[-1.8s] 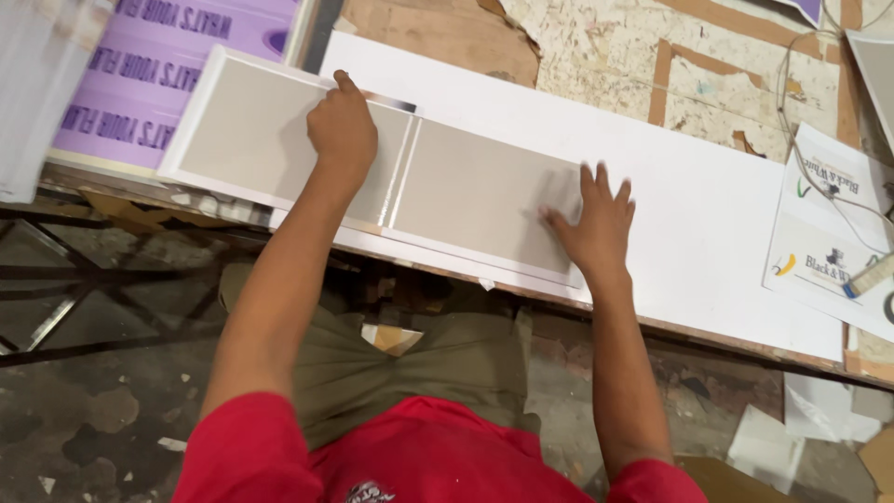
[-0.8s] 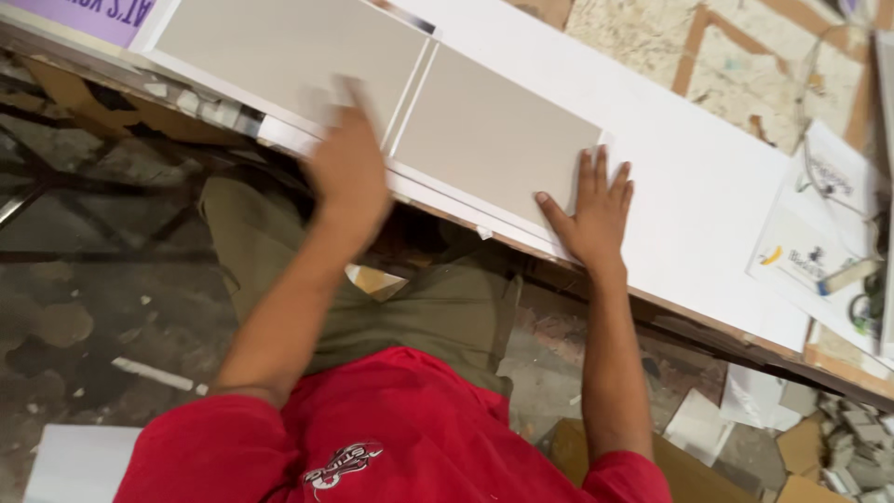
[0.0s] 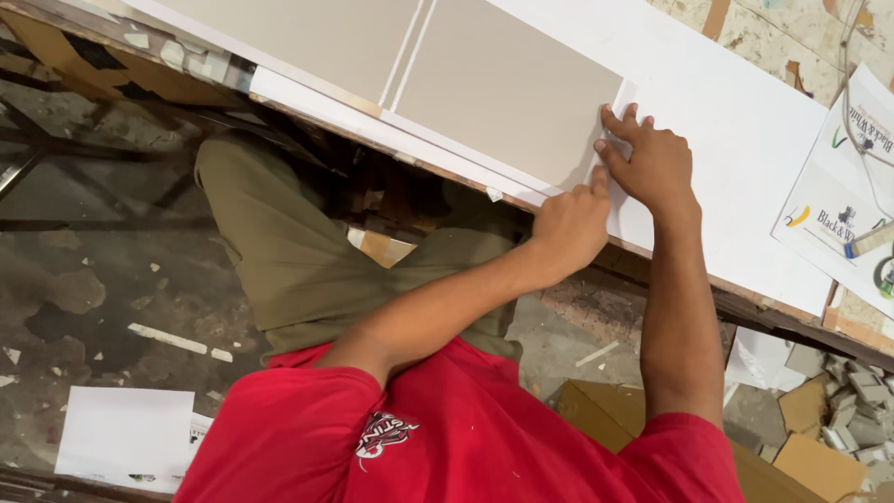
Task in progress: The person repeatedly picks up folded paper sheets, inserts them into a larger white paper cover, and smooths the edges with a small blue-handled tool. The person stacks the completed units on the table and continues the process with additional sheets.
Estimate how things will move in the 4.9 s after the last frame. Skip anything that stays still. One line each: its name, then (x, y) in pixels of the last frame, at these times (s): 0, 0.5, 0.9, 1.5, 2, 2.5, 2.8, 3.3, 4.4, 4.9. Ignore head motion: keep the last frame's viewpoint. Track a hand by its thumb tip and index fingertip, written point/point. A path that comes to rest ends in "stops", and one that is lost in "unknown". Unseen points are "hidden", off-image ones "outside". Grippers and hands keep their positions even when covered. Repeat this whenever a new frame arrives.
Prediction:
white paper cover with two grey board panels: (405, 56) (422, 57) (414, 57) (398, 58) (399, 54) (401, 61) (416, 58) (409, 65) hidden outside
blue-handled smoothing tool: hidden (353, 163) (545, 174) (595, 86) (569, 162) (443, 114) (398, 143) (628, 194) (648, 184) (647, 191)
left hand: (586, 211)/(590, 163) (372, 138)/(354, 95) (571, 192)/(608, 179) (628, 102)/(658, 100) (586, 210)/(603, 212) (433, 160)/(471, 176) (380, 161)/(416, 134) (362, 64)/(351, 25) unknown
right hand: (601, 145)/(606, 111) (609, 160)/(629, 132) (578, 219)/(591, 204) (580, 216)/(613, 218) (580, 233)/(623, 151) (578, 238)/(614, 156) (561, 223)/(600, 161) (609, 217)/(610, 208) (617, 198)/(635, 202) (624, 197)/(643, 204)

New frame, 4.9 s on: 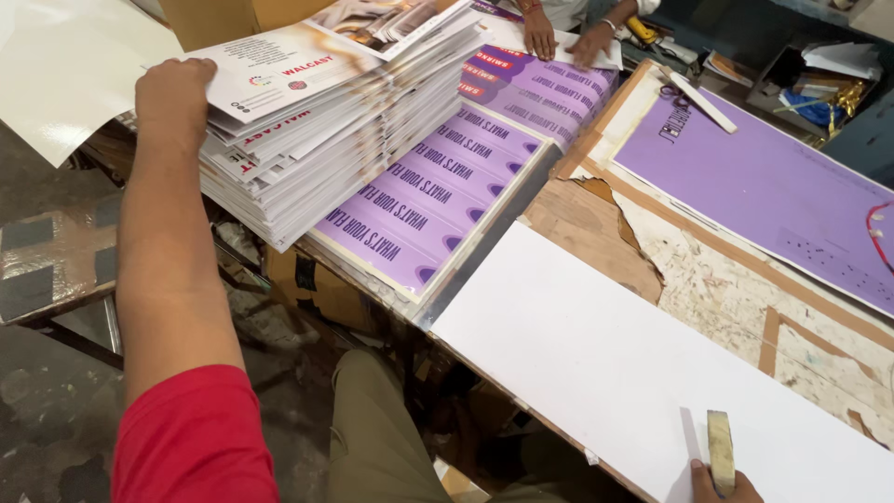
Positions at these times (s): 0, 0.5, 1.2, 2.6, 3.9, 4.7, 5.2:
white paper cover with two grey board panels: (331, 42) (351, 29) (351, 29) hidden hidden hidden hidden
blue-handled smoothing tool: (721, 458) (728, 441) (647, 263) (580, 265) stops
left hand: (191, 93)/(205, 77) (242, 44)/(242, 1) (563, 214)/(560, 215) (612, 202)/(604, 210) (611, 209)/(603, 216) (611, 215)/(603, 219) (612, 218)/(603, 222)
right hand: (697, 457)/(718, 472) (697, 441)/(717, 453) (642, 258)/(630, 255) (603, 274)/(597, 248) stops

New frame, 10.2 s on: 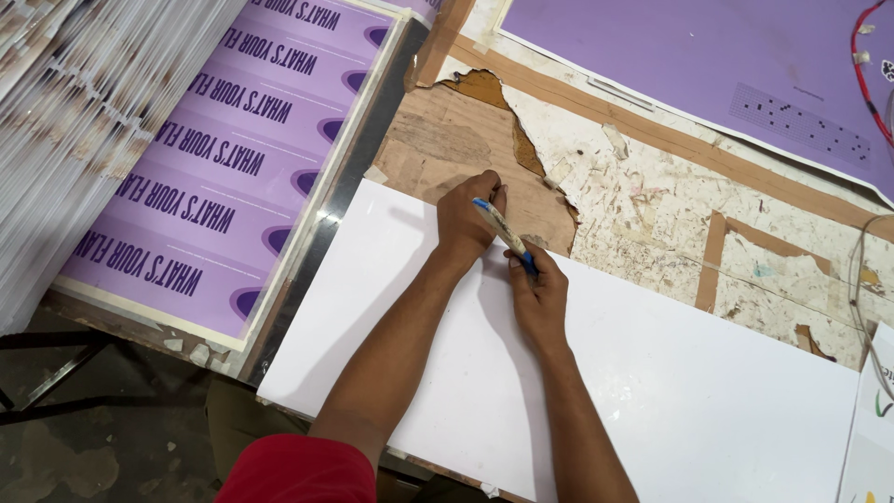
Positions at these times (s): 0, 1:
blue-handled smoothing tool: (506, 235) (479, 245)

